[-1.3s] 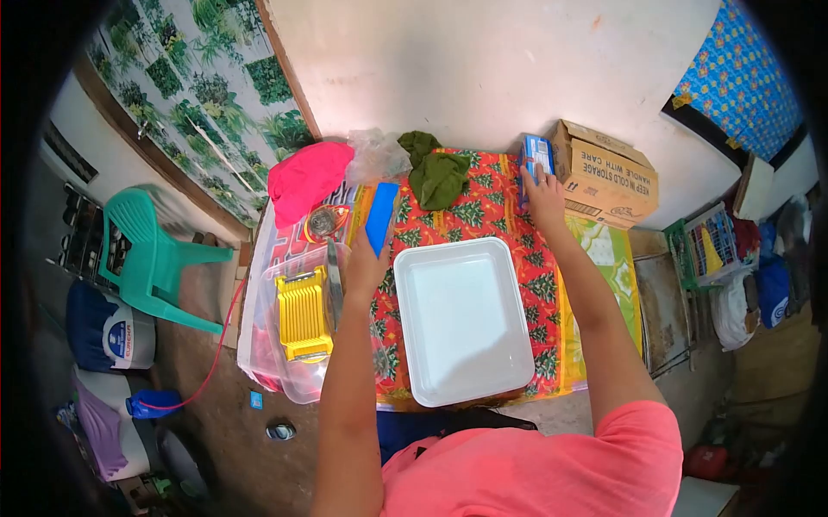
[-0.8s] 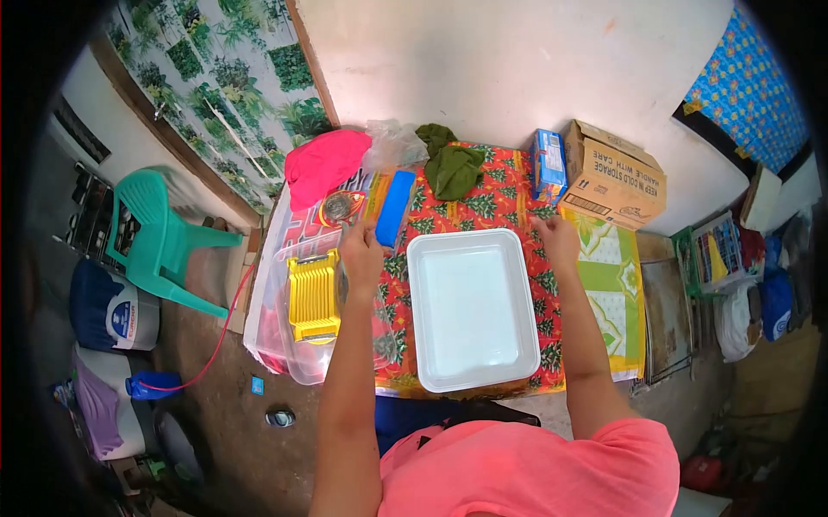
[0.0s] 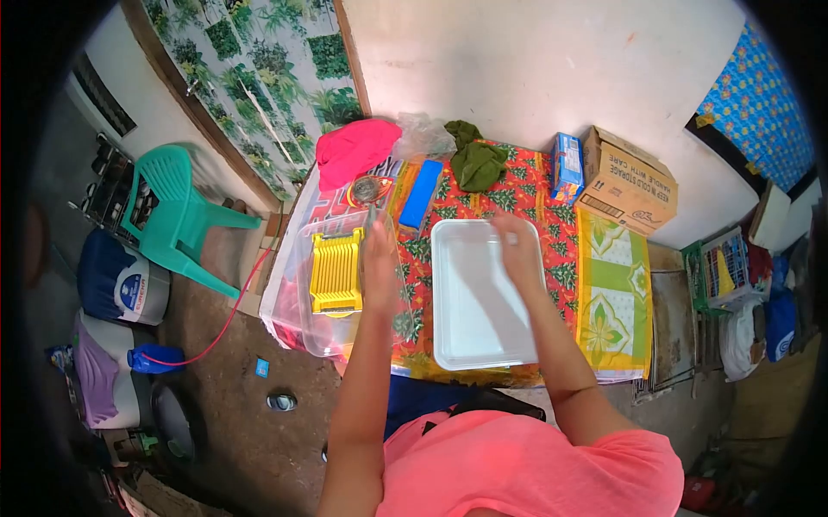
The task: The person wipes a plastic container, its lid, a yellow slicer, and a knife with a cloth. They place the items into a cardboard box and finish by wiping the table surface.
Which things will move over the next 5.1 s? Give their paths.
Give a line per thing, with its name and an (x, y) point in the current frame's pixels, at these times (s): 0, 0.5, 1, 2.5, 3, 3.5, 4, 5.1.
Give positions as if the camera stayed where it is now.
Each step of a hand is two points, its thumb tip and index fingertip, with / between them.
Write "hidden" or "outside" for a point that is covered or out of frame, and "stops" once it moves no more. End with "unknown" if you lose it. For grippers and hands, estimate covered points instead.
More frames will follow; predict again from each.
white rectangular plastic tray: (483, 293) (483, 293) (493, 294) (522, 238) (415, 252) (402, 261) (371, 247) (379, 246)
small olive green cloth: (462, 132) (462, 132) (462, 132) (462, 132) (464, 134) (469, 107) (551, 217) (489, 270)
left hand: (382, 223)/(389, 216) (470, 159)/(459, 128) (445, 268)/(437, 254) (431, 292)/(440, 275) (355, 313)/(362, 299) (338, 318)/(351, 305) (305, 320)/(320, 299) (312, 320)/(332, 296)
right hand: (498, 225)/(493, 221) (470, 112)/(436, 118) (529, 293)/(532, 284) (566, 279)/(551, 265) (482, 147)/(485, 133) (492, 83)/(493, 85) (565, 181)/(575, 171) (455, 290)/(439, 280)

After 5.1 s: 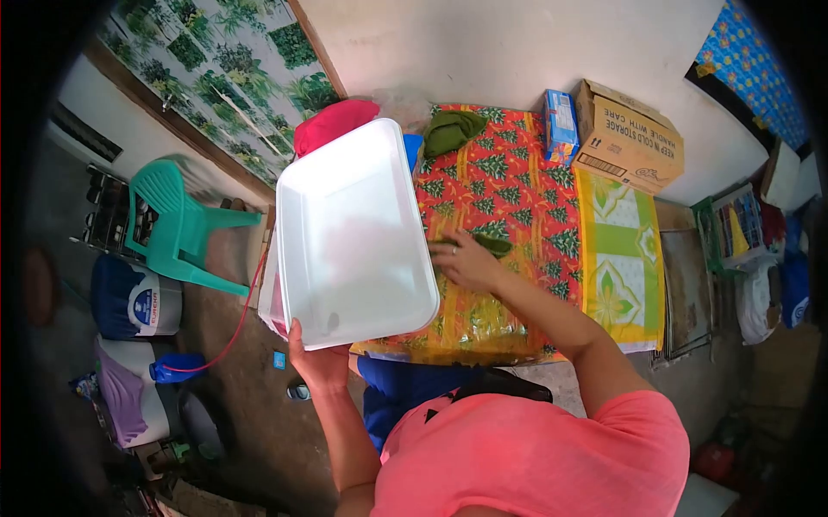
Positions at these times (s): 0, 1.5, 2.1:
white rectangular plastic tray: (354, 235) (399, 233) (481, 231)
small olive green cloth: (481, 244) (594, 196) hidden
left hand: (293, 321)/(313, 293) (321, 307)/(342, 285) (405, 267)/(425, 258)
right hand: (448, 268)/(429, 260) (570, 203)/(579, 192) (648, 302)/(651, 299)

